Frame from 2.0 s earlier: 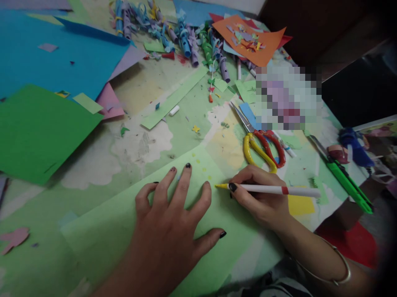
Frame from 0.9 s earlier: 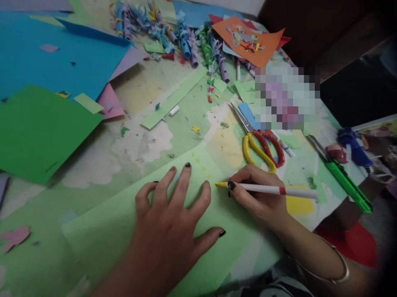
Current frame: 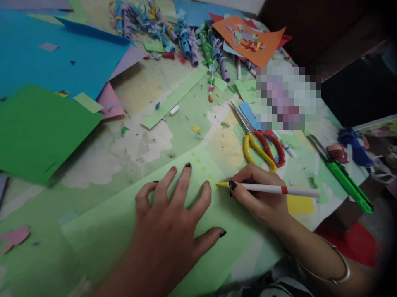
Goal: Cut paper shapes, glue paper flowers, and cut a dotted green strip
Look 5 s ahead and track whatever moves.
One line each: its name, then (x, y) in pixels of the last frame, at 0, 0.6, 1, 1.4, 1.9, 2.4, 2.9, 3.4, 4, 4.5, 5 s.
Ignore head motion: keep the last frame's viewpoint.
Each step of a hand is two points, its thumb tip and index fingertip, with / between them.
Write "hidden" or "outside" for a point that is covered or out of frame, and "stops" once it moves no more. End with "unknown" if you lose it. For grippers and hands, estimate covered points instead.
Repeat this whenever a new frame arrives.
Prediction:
white marker with yellow tip: (269, 189) (267, 190) (291, 180) (291, 208) (278, 215) (278, 209) (277, 210) (277, 212) stops
light green paper sheet with yellow dots: (130, 224) (130, 224) (131, 227) (138, 228) (141, 227) (141, 224) stops
left hand: (218, 223)/(207, 187) (220, 223)/(207, 188) (220, 221)/(209, 191) (223, 233)/(214, 201) (235, 277)/(220, 205) (233, 272)/(218, 204) stops
right hand: (233, 185)/(237, 193) (232, 187)/(234, 194) (253, 174)/(252, 179) (248, 194)/(246, 191) (237, 199)/(251, 210) (237, 194)/(253, 208) (237, 193)/(255, 209) stops

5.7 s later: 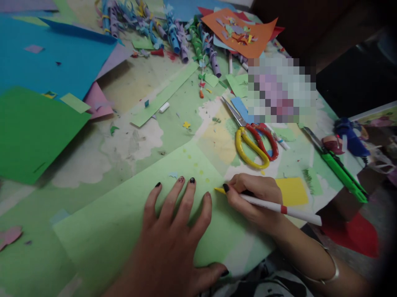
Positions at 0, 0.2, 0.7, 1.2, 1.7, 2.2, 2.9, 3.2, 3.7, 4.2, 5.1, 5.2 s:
white marker with yellow tip: (268, 205) (270, 207) (270, 208) (269, 207) (267, 206) (269, 204) (270, 205) (267, 204) (276, 201) (286, 228) (284, 222) (287, 223)
left hand: (226, 261)/(211, 198) (225, 261)/(211, 198) (225, 260)/(212, 198) (224, 259)/(211, 198) (225, 259)/(211, 198) (225, 260)/(212, 198) (226, 263)/(211, 198) (226, 265)/(211, 198) (226, 262)/(213, 200) (227, 264)/(218, 204) (225, 263)/(218, 206) (225, 263)/(218, 207)
right hand: (228, 187)/(246, 206) (230, 190)/(248, 208) (230, 189)/(249, 207) (230, 188)/(248, 206) (228, 187)/(245, 205) (227, 189)/(245, 203) (229, 189)/(248, 202) (226, 187)/(243, 202) (232, 183)/(248, 197) (238, 205)/(242, 206) (239, 201)/(256, 221) (240, 203)/(257, 223)

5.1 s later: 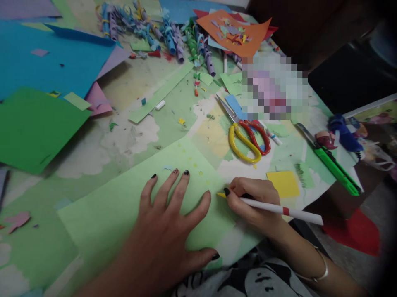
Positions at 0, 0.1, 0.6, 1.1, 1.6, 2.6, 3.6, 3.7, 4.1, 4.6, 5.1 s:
white marker with yellow tip: (270, 208) (272, 208) (273, 212) (271, 213) (272, 213) (273, 214) (272, 213) (273, 214) (273, 214) (275, 216) (275, 217)
right hand: (230, 191)/(244, 208) (231, 192)/(246, 210) (232, 194)/(250, 214) (230, 196)/(249, 214) (230, 194)/(251, 211) (231, 195)/(251, 211) (231, 194)/(249, 214) (232, 195)/(250, 214) (230, 196)/(248, 214) (231, 197)/(252, 214) (230, 196)/(248, 212)

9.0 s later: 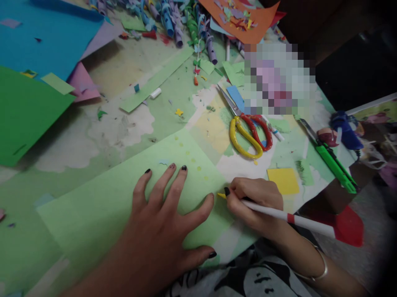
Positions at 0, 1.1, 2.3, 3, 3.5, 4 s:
white marker with yellow tip: (276, 214) (293, 220) (290, 228) stops
left hand: (214, 247)/(212, 199) (214, 250)/(214, 206) (209, 244)/(223, 215) stops
right hand: (229, 191)/(252, 211) (241, 200)/(258, 213) (242, 205)/(266, 228) stops

